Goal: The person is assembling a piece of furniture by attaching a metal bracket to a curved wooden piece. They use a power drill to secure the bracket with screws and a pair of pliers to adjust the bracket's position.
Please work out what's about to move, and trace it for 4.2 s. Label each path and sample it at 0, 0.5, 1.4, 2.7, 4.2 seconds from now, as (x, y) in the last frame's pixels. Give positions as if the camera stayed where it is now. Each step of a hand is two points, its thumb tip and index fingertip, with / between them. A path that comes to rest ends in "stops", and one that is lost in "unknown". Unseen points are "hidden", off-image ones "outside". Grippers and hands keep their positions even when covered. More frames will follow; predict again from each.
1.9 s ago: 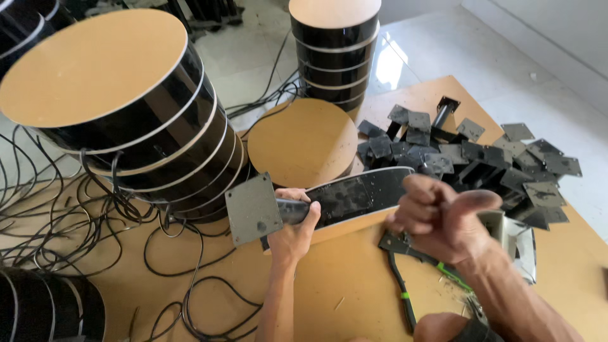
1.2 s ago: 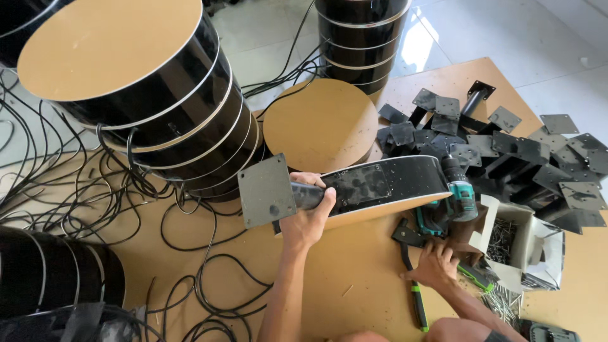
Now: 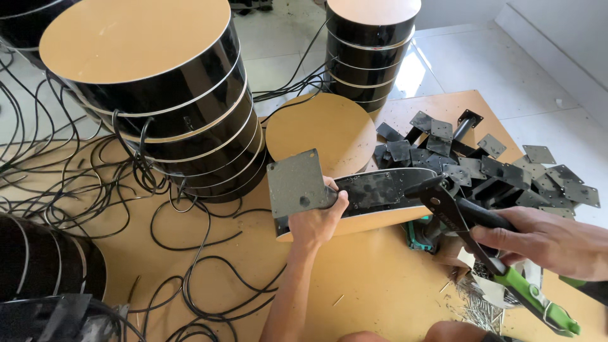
metal bracket with square plate: (297, 185) (303, 185) (312, 182) (307, 183) (293, 176)
black and green rivet pliers: (485, 237) (485, 236) (491, 230) (485, 230) (479, 213)
right hand: (476, 229)/(484, 248) (463, 228)/(473, 244) (457, 222)/(482, 239) (453, 237)/(475, 245) (467, 222)/(465, 229)

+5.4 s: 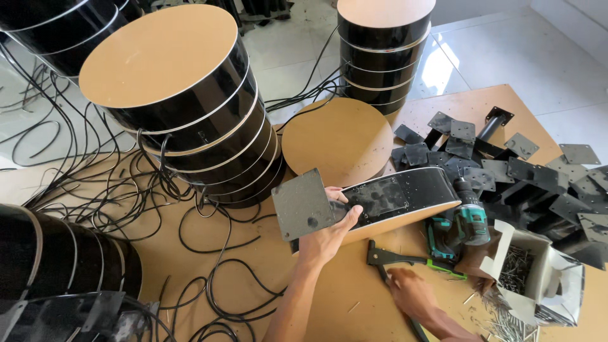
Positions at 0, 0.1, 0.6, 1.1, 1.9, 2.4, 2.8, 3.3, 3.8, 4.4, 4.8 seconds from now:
round black-rimmed wooden panel: (378, 207) (379, 208) (379, 208) (348, 215) (344, 201) (343, 224) (334, 228) (366, 232) (385, 211) (394, 211) (397, 211)
metal bracket with square plate: (304, 204) (303, 205) (311, 202) (371, 176) (378, 189) (360, 175) (337, 160) (347, 193) (337, 183) (356, 174) (359, 183)
left hand: (357, 207)/(344, 203) (357, 207)/(343, 203) (365, 206)/(347, 201) (385, 210)/(361, 191) (408, 234)/(363, 203) (386, 240)/(327, 190) (354, 240)/(323, 195) (334, 249)/(321, 221) (362, 220)/(351, 184) (397, 207)/(373, 186) (401, 213)/(380, 194)
right hand: (390, 280)/(387, 276) (406, 263)/(404, 258) (408, 222)/(414, 186) (377, 233)/(389, 197) (382, 247)/(403, 211) (348, 289)/(365, 231) (342, 270)/(339, 252) (398, 233)/(408, 188) (411, 229)/(412, 182) (428, 200)/(423, 174) (517, 230)/(522, 209)

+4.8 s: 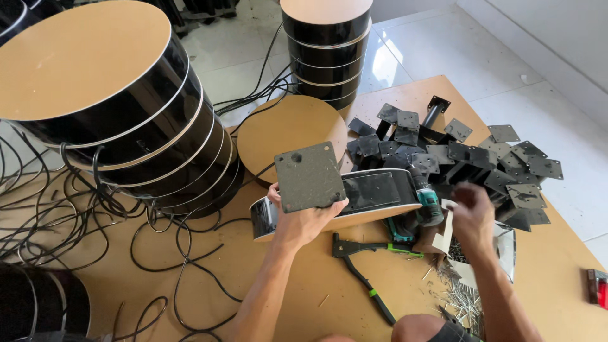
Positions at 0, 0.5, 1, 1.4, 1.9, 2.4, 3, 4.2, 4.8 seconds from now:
round black-rimmed wooden panel: (347, 201) (349, 202) (353, 206) (340, 209) (333, 212) (334, 212) (329, 215) (323, 215) (321, 216)
metal bracket with square plate: (309, 179) (304, 190) (332, 192) (350, 186) (352, 184) (357, 186) (347, 183) (334, 180) (331, 181)
teal cordless drill: (421, 211) (426, 205) (493, 219) (482, 223) (406, 221) (387, 222) (363, 218) (355, 209) (364, 203)
left hand: (350, 204)/(330, 187) (350, 209)/(334, 206) (344, 209)/(333, 217) (359, 210)/(342, 202) (360, 206)/(345, 199) (362, 212)/(349, 198) (353, 207)/(338, 205) (346, 205)/(332, 196) (342, 208)/(329, 203)
right hand: (456, 207)/(459, 187) (399, 217)/(412, 208) (462, 226)/(468, 221) (495, 244)/(492, 215) (458, 235)/(475, 226) (452, 235)/(461, 222) (440, 225)/(451, 214) (421, 224)/(425, 209) (426, 222)/(430, 209)

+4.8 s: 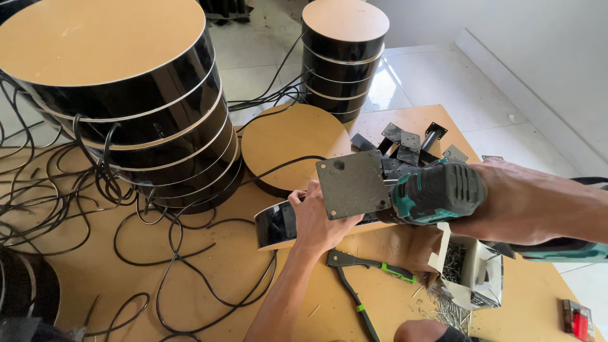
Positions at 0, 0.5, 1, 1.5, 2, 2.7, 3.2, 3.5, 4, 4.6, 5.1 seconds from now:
round black-rimmed wooden panel: (338, 219) (339, 218) (339, 218) (336, 216) (355, 209) (361, 205) (356, 205) (359, 207) (352, 206) (343, 212) (338, 216)
metal bracket with square plate: (352, 185) (353, 185) (353, 185) (357, 193) (331, 183) (320, 189) (308, 187) (317, 186) (321, 184) (329, 178) (331, 180)
teal cordless drill: (437, 194) (438, 193) (435, 195) (456, 183) (459, 220) (434, 213) (420, 217) stops
left hand: (361, 212)/(348, 207) (362, 211)/(347, 204) (363, 210)/(349, 202) (358, 215)/(343, 216) (363, 207)/(338, 197) (357, 206)/(342, 206) (355, 204)/(335, 202) (359, 200)/(339, 196) (352, 205)/(339, 205) (357, 208)/(333, 193) (355, 211)/(328, 191)
right hand: (454, 229)/(458, 217) (456, 226)/(464, 218) (453, 228)/(464, 217) (482, 234)/(470, 198) (428, 238)/(433, 233) (400, 247)/(407, 245) (439, 267)/(440, 253) (453, 275)/(449, 277) (472, 237)/(472, 235) (384, 202)/(381, 200) (366, 205)/(364, 201)

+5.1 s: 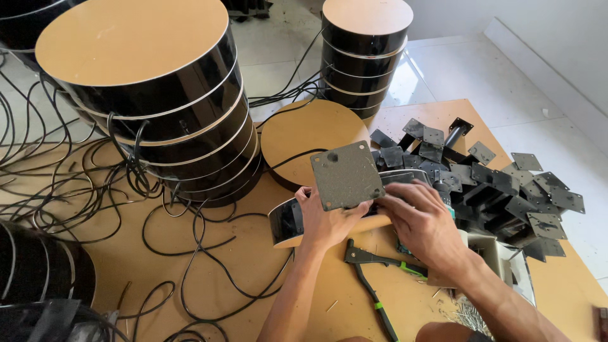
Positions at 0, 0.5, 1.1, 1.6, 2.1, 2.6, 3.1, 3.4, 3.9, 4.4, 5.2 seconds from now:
round black-rimmed wooden panel: (353, 213) (367, 205) (366, 207) (354, 212) (350, 213) stops
metal bracket with square plate: (347, 177) (347, 176) (345, 176) (352, 174) (359, 175) (367, 176) stops
black and green rivet pliers: (373, 274) (377, 271) (402, 273) (485, 251) (472, 247) (468, 242) (468, 242) (468, 238) (469, 233) (470, 238) (469, 239)
left hand: (371, 208)/(344, 188) (369, 198)/(355, 194) (367, 200)/(357, 199) (369, 201)/(354, 196) (370, 202)/(350, 186) (373, 206)/(346, 182) (372, 206)/(347, 183) (373, 202)/(350, 183) (374, 202)/(351, 183) (373, 209)/(348, 179) (372, 202)/(351, 183)
right hand: (382, 203)/(380, 199) (359, 306)/(377, 257) (412, 293)/(397, 279) (452, 241)/(449, 209) (440, 237)/(440, 205) (427, 239)/(430, 236) (426, 241)/(443, 246) (435, 239)/(446, 238) (447, 237)/(469, 229) (439, 240)/(449, 243) (425, 233)/(451, 204)

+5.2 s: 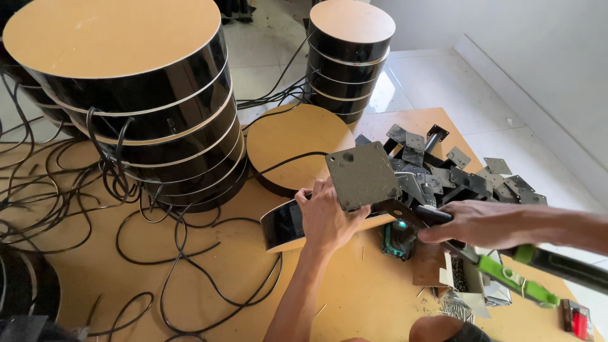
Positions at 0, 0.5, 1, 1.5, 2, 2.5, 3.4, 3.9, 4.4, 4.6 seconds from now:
round black-rimmed wooden panel: (342, 215) (343, 213) (356, 207) (366, 206) (363, 207) (358, 203) (359, 221) stops
metal bracket with square plate: (363, 177) (351, 174) (338, 172) (330, 188) (309, 198) (304, 195) (360, 197) (370, 199) (364, 196) (370, 199)
black and green rivet pliers: (467, 237) (463, 234) (449, 283) (380, 272) stops
teal cordless drill: (401, 238) (401, 238) (401, 238) (401, 238) (426, 219) (453, 224) (483, 185) (466, 181) (456, 163) (457, 167)
left hand: (369, 204)/(348, 185) (363, 200)/(347, 196) (360, 197)/(348, 207) (357, 204)/(343, 209) (356, 206)/(340, 206) (346, 199)/(337, 202) (371, 213)/(358, 212) (376, 220)/(363, 205) (369, 212)/(357, 216) (373, 220)/(364, 211)
right hand: (422, 234)/(442, 205) (418, 236)/(431, 238) (430, 279)/(435, 288) (356, 279)/(367, 276) (392, 253)/(418, 245) (421, 224)/(420, 225) (469, 223)/(478, 214) (461, 216)/(476, 207) (456, 206)/(460, 193) (459, 207)/(463, 195)

